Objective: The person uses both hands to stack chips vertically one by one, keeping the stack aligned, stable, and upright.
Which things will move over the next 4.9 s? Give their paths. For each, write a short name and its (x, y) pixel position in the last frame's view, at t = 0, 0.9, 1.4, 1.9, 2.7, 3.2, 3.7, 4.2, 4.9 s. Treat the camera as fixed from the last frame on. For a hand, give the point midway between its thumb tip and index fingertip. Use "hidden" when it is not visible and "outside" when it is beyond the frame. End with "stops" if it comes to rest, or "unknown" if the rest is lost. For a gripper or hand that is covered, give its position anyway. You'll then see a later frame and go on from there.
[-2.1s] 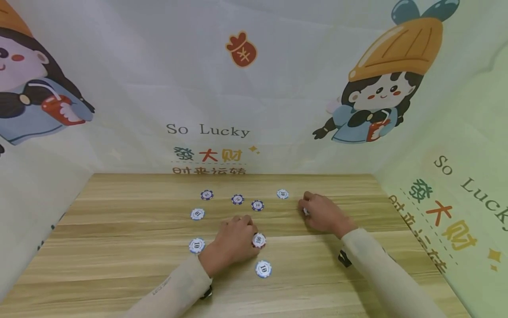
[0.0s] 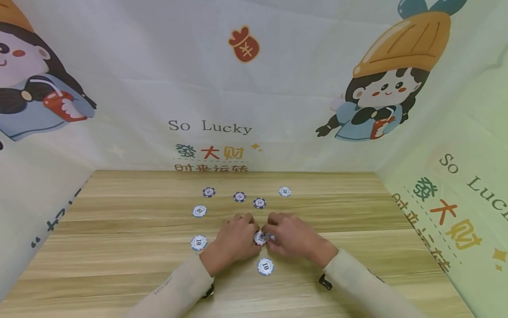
left hand: (251, 233) (249, 231) (248, 232) (248, 232) (248, 231) (241, 230) (217, 220) (201, 224) (199, 237)

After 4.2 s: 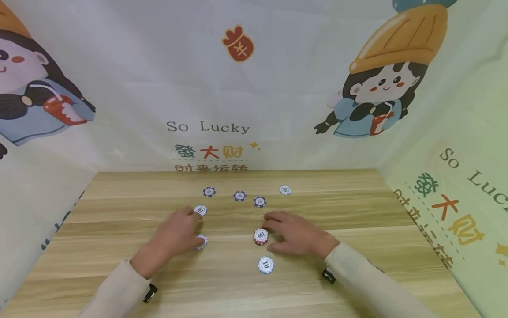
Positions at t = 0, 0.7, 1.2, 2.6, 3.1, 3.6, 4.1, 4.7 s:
light blue poker chip: (202, 242) (202, 242) (200, 241) (193, 261) (195, 255) (194, 257) (193, 259) (198, 257)
left hand: (201, 224) (199, 236) (202, 238) (194, 240) (200, 245) (195, 248) (191, 252) (196, 253)

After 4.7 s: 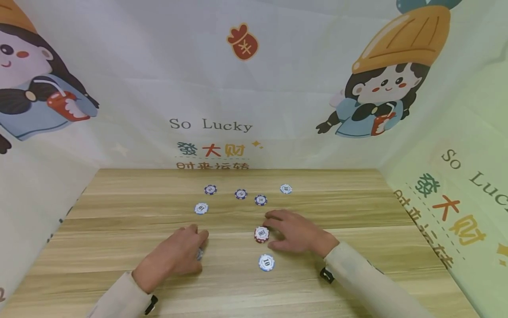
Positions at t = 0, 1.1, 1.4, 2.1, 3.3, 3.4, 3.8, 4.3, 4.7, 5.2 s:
light blue poker chip: (199, 254) (217, 247) (222, 242) (233, 238) (255, 233) (256, 233) (261, 232) stops
left hand: (198, 250) (213, 242) (218, 237) (229, 233) (252, 228) (253, 228) (259, 226) stops

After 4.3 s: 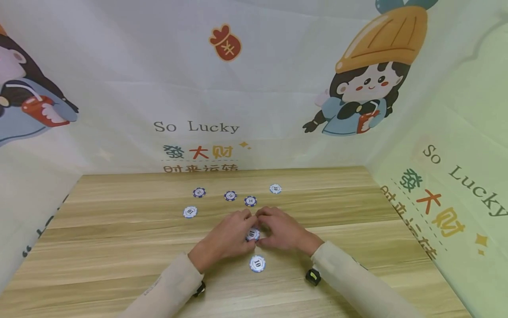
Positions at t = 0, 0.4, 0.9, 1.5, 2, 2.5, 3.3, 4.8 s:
light blue poker chip: (257, 263) (257, 263) (257, 263) (257, 263) (257, 263) (260, 266) (260, 270) (255, 252)
left hand: (250, 228) (250, 228) (250, 228) (251, 239) (253, 258) (255, 260) (253, 260) (251, 245)

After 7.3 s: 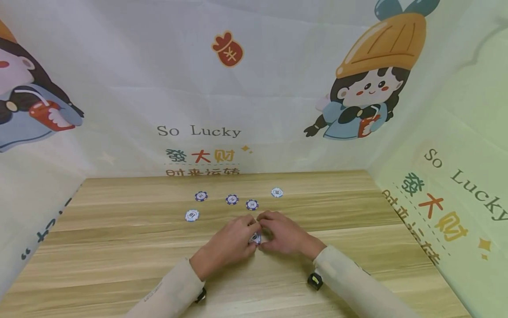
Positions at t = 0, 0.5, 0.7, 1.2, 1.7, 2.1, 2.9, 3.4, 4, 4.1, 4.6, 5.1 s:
left hand: (252, 231) (252, 232) (252, 230) (248, 221) (246, 215) (245, 210) (239, 201) (238, 200) (234, 199) (233, 198) (232, 199) (230, 204)

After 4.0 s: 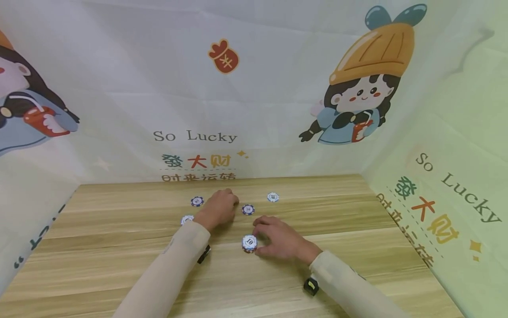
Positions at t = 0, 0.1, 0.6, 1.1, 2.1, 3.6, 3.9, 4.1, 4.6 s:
purple and white poker chip: hidden hidden hidden hidden (232, 216) (250, 240) stops
left hand: (230, 203) (230, 202) (229, 203) (227, 208) (229, 212) (250, 235) (250, 235) (249, 233) (235, 222)

